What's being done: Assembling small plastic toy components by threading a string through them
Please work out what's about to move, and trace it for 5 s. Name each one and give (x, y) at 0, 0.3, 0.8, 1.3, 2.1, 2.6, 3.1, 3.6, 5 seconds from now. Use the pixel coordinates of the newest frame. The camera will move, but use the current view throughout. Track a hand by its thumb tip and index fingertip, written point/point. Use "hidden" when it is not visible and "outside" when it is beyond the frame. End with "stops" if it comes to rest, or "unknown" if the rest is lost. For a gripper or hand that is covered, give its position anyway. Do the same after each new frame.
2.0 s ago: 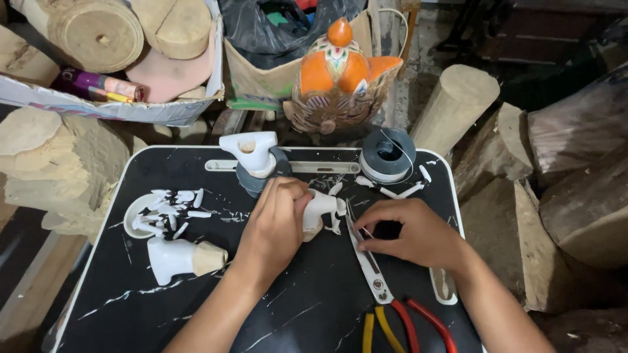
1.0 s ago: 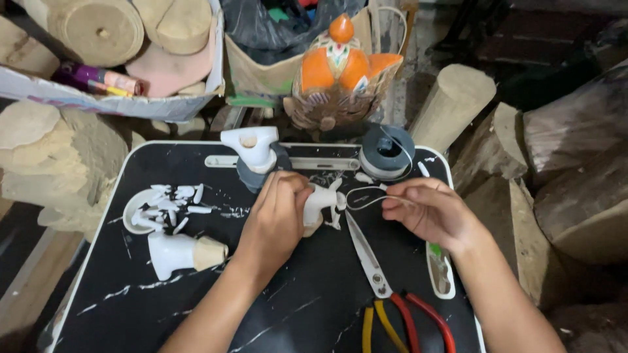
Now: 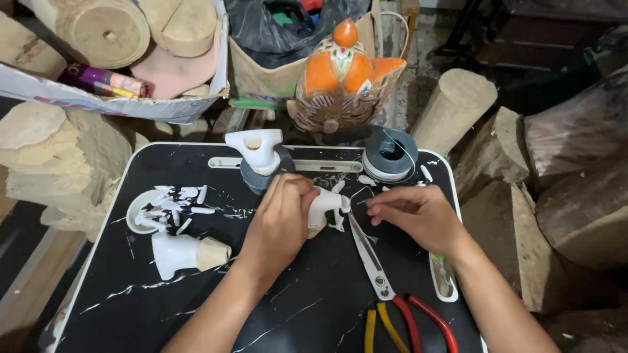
white puppet torso piece with wooden base: (324, 208) (323, 208) (324, 208) (322, 207) (322, 207) (322, 207) (321, 207) (319, 209) (307, 216)
length of thin white string: (365, 196) (362, 204) (358, 217) (370, 199) (373, 196) (383, 196) (387, 194) (382, 196) (359, 222)
left hand: (315, 190)/(310, 196) (317, 191)/(312, 197) (316, 189)/(311, 197) (315, 189)/(310, 196) (313, 190)/(310, 196) (315, 189)/(310, 195) (315, 191)/(312, 197) (301, 187)/(302, 196) (256, 185)/(264, 193)
right hand: (372, 214)/(366, 204) (368, 225)/(359, 224) (360, 232)/(357, 231) (397, 212)/(392, 185) (403, 211)/(394, 203) (417, 197)/(413, 190) (437, 186)/(431, 183) (432, 182)/(425, 184) (375, 218)/(384, 216)

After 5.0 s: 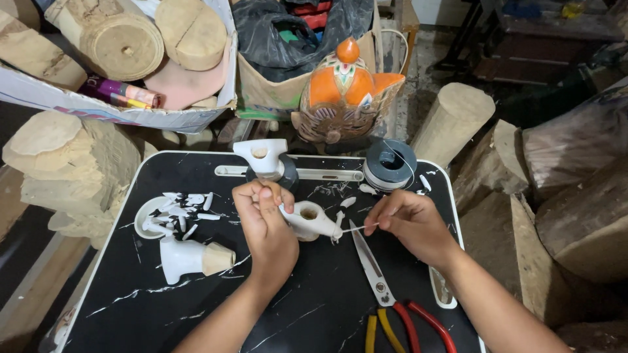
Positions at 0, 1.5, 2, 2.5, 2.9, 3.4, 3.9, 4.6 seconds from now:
white puppet torso piece with wooden base: (309, 221) (309, 218) (309, 225) (325, 228) (329, 225) (331, 221) stops
length of thin white string: (359, 227) (350, 232) (347, 245) (356, 239) (363, 234) (373, 228) stops
left hand: (261, 191)/(268, 199) (252, 196)/(264, 200) (257, 196)/(270, 202) (271, 205)/(283, 214) (268, 207)/(277, 215) (254, 209)/(263, 218) (241, 207)/(250, 211) (318, 211)/(320, 183)
right hand: (374, 224)/(383, 222) (353, 243)/(352, 237) (368, 234)/(371, 203) (334, 242)/(339, 220) (339, 237)/(344, 218) (343, 230)/(348, 211) stops

